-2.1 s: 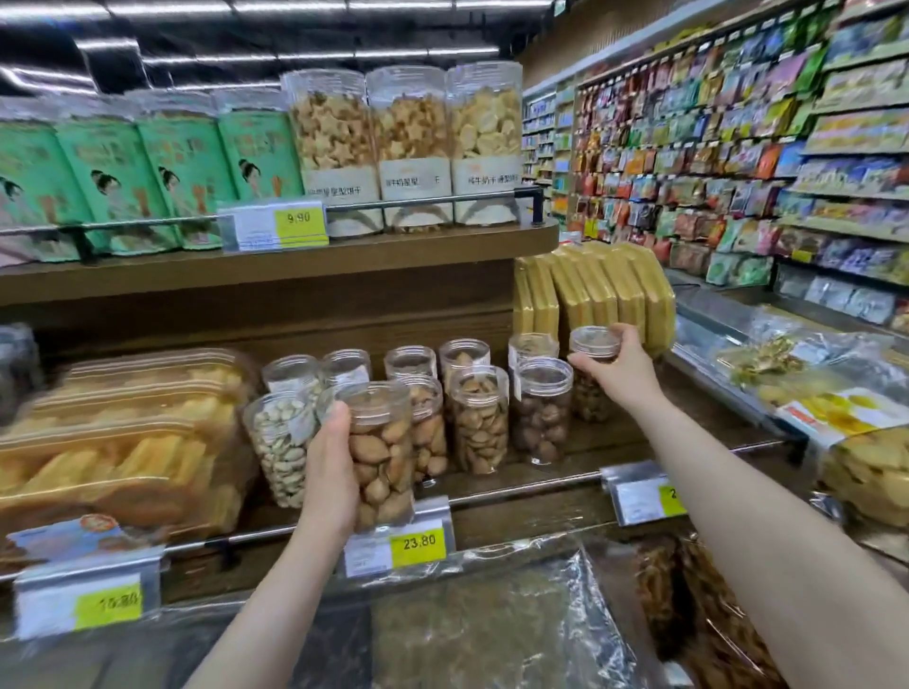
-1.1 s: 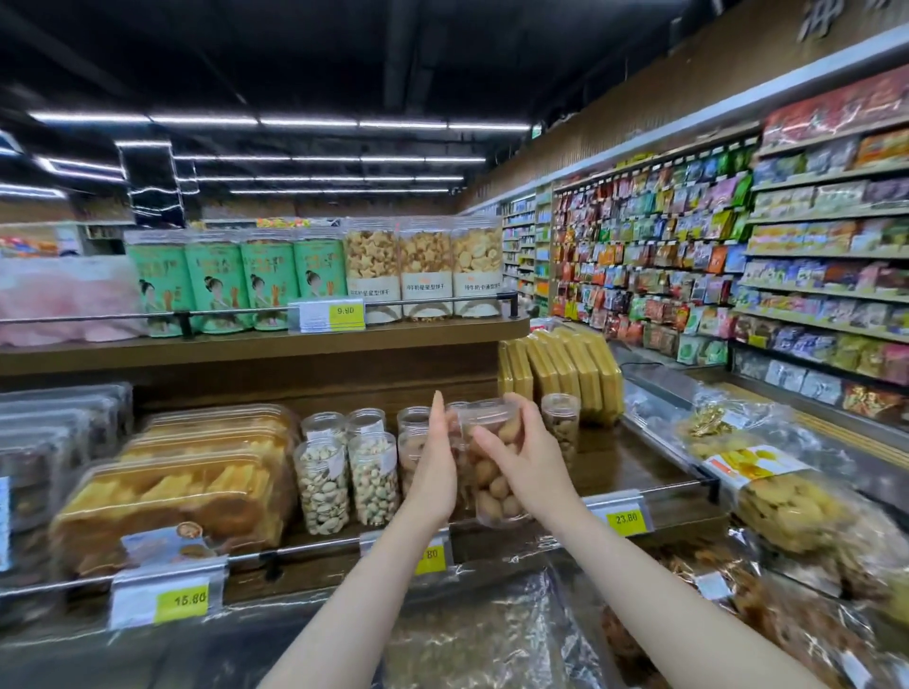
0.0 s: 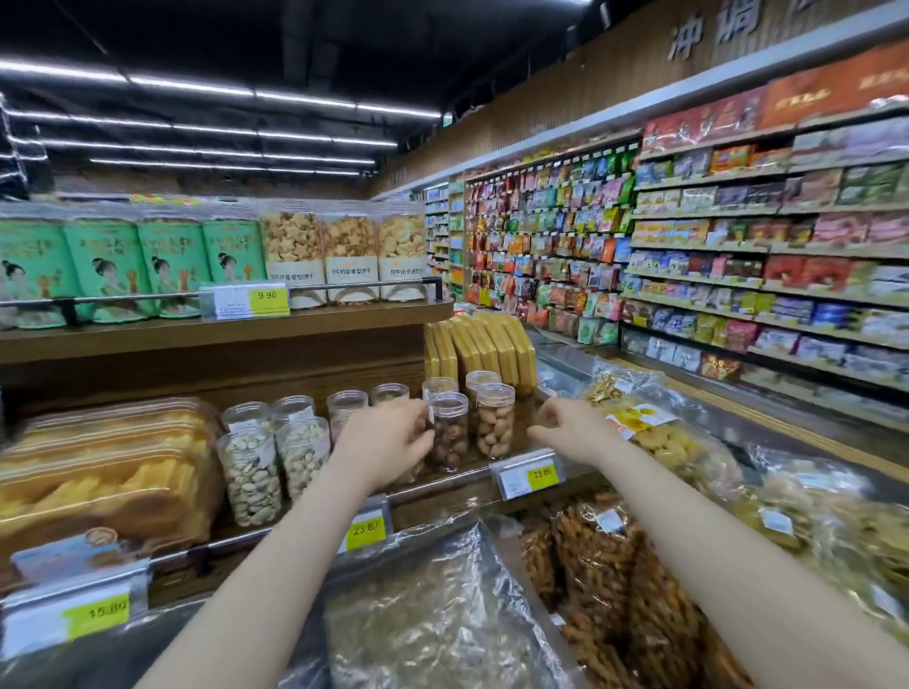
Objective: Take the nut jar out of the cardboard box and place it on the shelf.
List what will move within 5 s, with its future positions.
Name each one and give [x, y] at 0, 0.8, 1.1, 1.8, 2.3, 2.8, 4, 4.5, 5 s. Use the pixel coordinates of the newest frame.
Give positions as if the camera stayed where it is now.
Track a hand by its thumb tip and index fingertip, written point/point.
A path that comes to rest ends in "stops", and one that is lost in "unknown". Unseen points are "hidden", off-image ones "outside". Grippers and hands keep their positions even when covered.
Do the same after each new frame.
left hand: [432, 423]/[423, 413] outside unknown
right hand: [528, 425]/[537, 417] outside unknown

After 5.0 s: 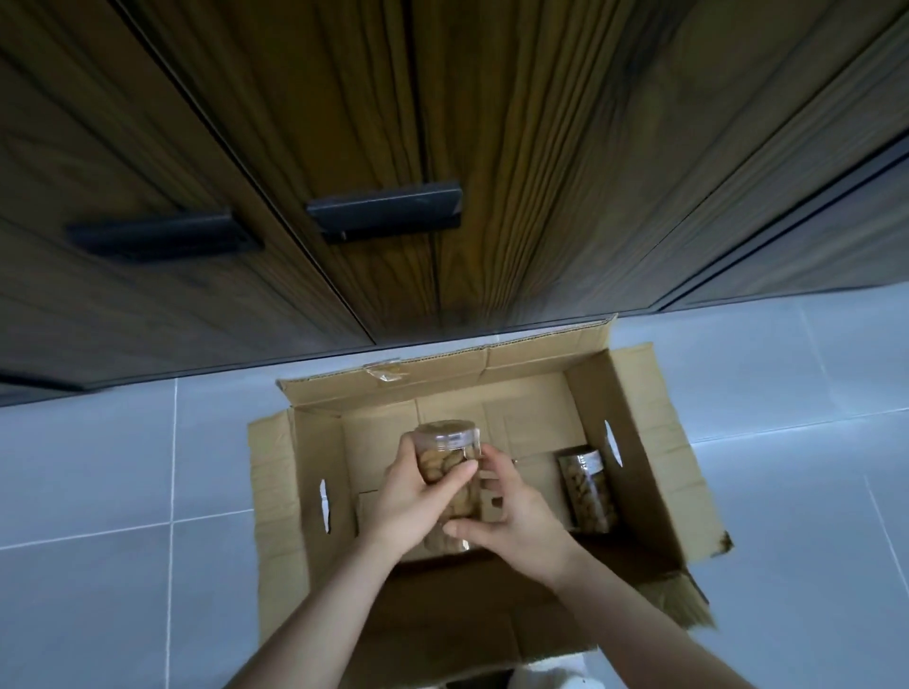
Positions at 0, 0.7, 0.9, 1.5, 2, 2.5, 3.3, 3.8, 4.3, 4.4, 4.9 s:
clear jar of almonds: [450, 480] [436, 493] [422, 488] hidden hidden hidden hidden hidden hidden hidden hidden
clear jar of almonds: [588, 490] [553, 484] [549, 490] hidden hidden hidden hidden hidden hidden hidden hidden
left hand: [474, 462]/[442, 438] [457, 478]/[432, 463] [449, 473]/[419, 451] unknown
right hand: [445, 524]/[472, 441] [530, 485]/[563, 455] [528, 505]/[559, 464] unknown

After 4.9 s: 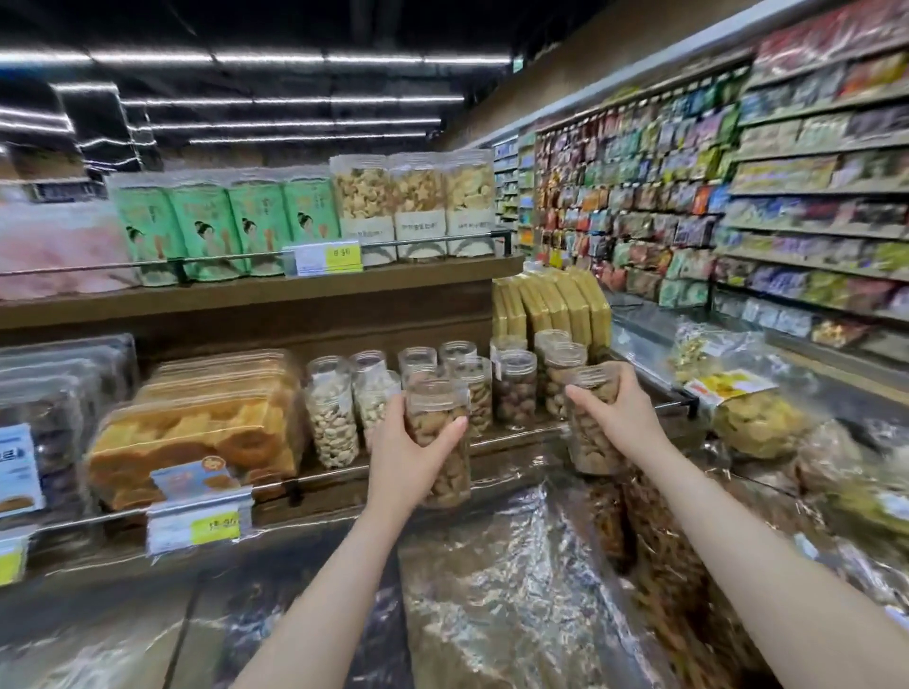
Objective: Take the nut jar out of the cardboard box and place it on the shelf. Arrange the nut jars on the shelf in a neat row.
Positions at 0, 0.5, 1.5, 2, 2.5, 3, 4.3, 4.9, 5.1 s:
clear jar of almonds: [439, 443] [471, 415] [515, 398] [615, 359] [618, 375] [617, 368] stops
clear jar of almonds: [595, 419] [607, 357] [599, 345] stops
left hand: [463, 419]/[436, 393] [489, 399]/[469, 368] [483, 332]/[505, 342] [482, 385]/[465, 357] [477, 374]/[466, 344] [338, 411]/[318, 406] [308, 359]/[336, 357] [363, 342]/[374, 329] [416, 347]/[422, 335]
right hand: [568, 386]/[593, 369] [583, 339]/[618, 328] [509, 376]/[518, 348] [599, 344]/[630, 324] [599, 348]/[637, 338] [405, 376]/[406, 348] [367, 366]/[361, 353] [421, 336]/[423, 326] [446, 351]/[453, 340]

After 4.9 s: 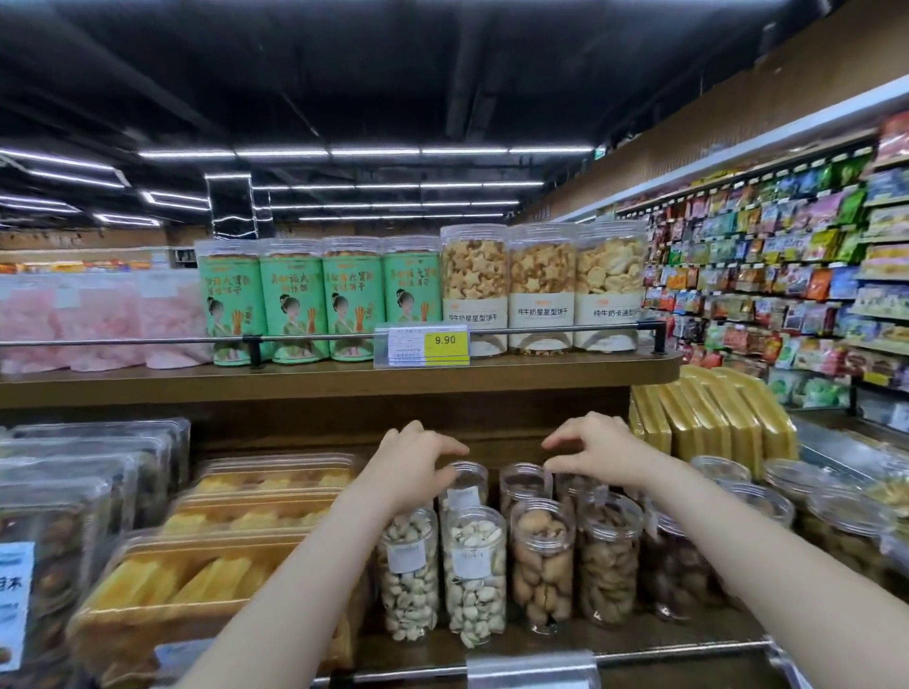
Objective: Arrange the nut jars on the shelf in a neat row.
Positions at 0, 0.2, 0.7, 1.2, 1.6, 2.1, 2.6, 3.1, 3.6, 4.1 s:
clear jar of pecans: [541, 564] [541, 564] [541, 564] [541, 564] [541, 564] [541, 564] [550, 568] [564, 584] [553, 575] [559, 578]
clear jar of almonds: [609, 558] [609, 558] [609, 558] [609, 558] [609, 558] [609, 558] [609, 562] [622, 575] [609, 568] [609, 570]
left hand: [460, 459]/[473, 439] [530, 472]/[535, 452] [535, 480]/[548, 458] [546, 483]/[541, 467] [545, 483]/[542, 467] [539, 485]/[539, 467] [578, 498]/[543, 496] [590, 542]/[566, 528] [557, 526]/[562, 516] [577, 541]/[569, 501]
right hand: [538, 458]/[537, 439] [571, 481]/[575, 461] [588, 477]/[566, 472] [586, 461]/[577, 463] [578, 460]/[570, 458] [577, 483]/[567, 461] [583, 514]/[598, 496] [606, 537]/[613, 514] [609, 544]/[596, 511] [613, 545]/[593, 508]

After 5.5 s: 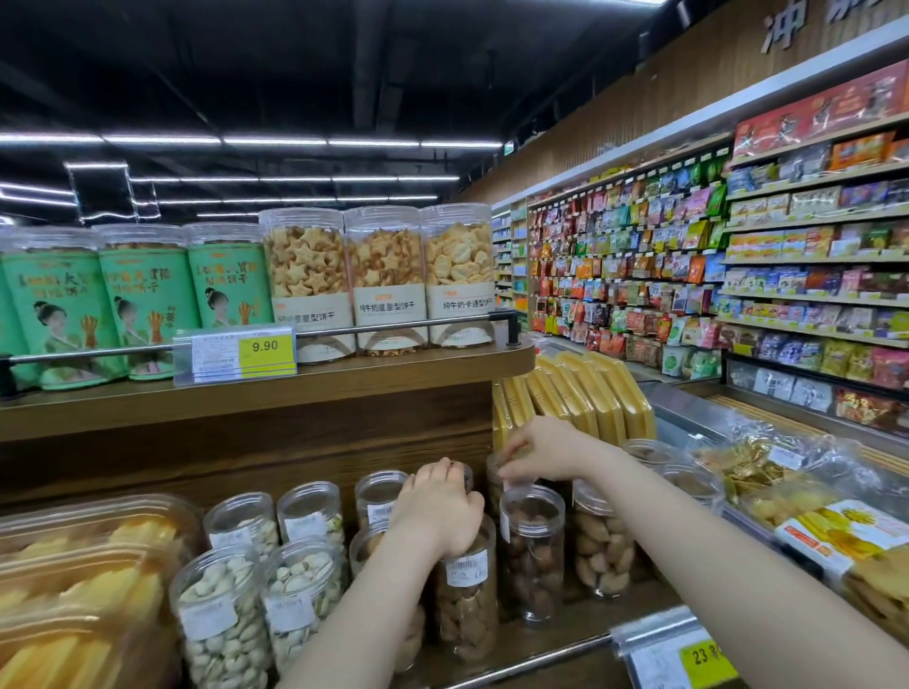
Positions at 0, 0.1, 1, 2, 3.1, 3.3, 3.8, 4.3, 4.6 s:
clear jar of almonds: [689, 504] [689, 504] [689, 504] [689, 504] [689, 504] [689, 504] [689, 504] [689, 504] [694, 525]
clear jar of almonds: [648, 457] hidden hidden hidden [645, 472] [631, 471] [629, 468] [625, 462] [625, 457]
left hand: [474, 480]/[461, 452] [483, 473]/[472, 437] [530, 470]/[533, 456] [588, 545]/[564, 490] [588, 474]/[570, 439] [587, 476]/[568, 445] stops
right hand: [496, 469]/[497, 453] [522, 441]/[531, 433] [563, 466]/[557, 445] [607, 512]/[596, 494] [627, 452]/[635, 452] [627, 440]/[621, 440] [622, 452]/[613, 443] [624, 440]/[621, 425] [688, 505]/[661, 469]

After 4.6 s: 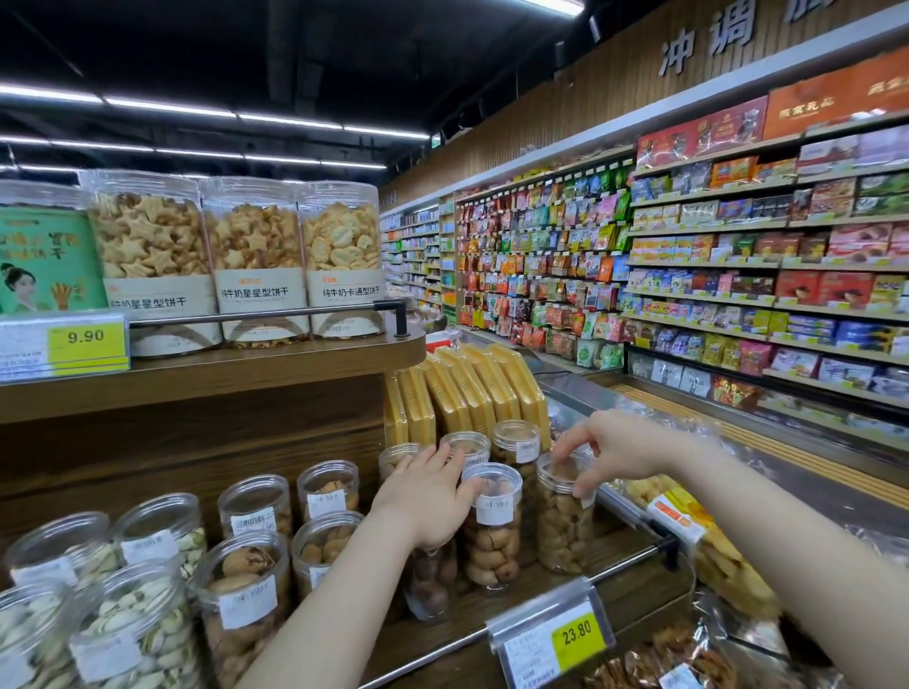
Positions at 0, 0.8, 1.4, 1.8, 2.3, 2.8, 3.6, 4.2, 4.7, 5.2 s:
clear jar of pistachios: [135, 632] [135, 632] [135, 632] [135, 632] [105, 669] [106, 664] [72, 687] stops
clear jar of pecans: [246, 608] [246, 608] [246, 608] [246, 608] [246, 608] [246, 608] [246, 608] [227, 615] [213, 616] [213, 616]
clear jar of almonds: [330, 557] [330, 557] [330, 557] [330, 557] [330, 557] [330, 557] [330, 557] [311, 583] [304, 592] [304, 592]
left hand: [478, 470]/[464, 441] [462, 509]/[442, 500] [316, 528]/[320, 482] outside outside [130, 562]/[141, 493] [244, 528]/[247, 488] [250, 539]/[249, 487] [123, 579]/[109, 519] [134, 576]/[159, 496]
right hand: [566, 491]/[546, 458] [475, 500]/[479, 481] [450, 487]/[444, 443] [159, 686]/[173, 594] [147, 648]/[102, 569] [241, 516]/[250, 471] [300, 490]/[293, 466] [269, 500]/[274, 473] [223, 545]/[242, 497] [254, 505]/[270, 459]

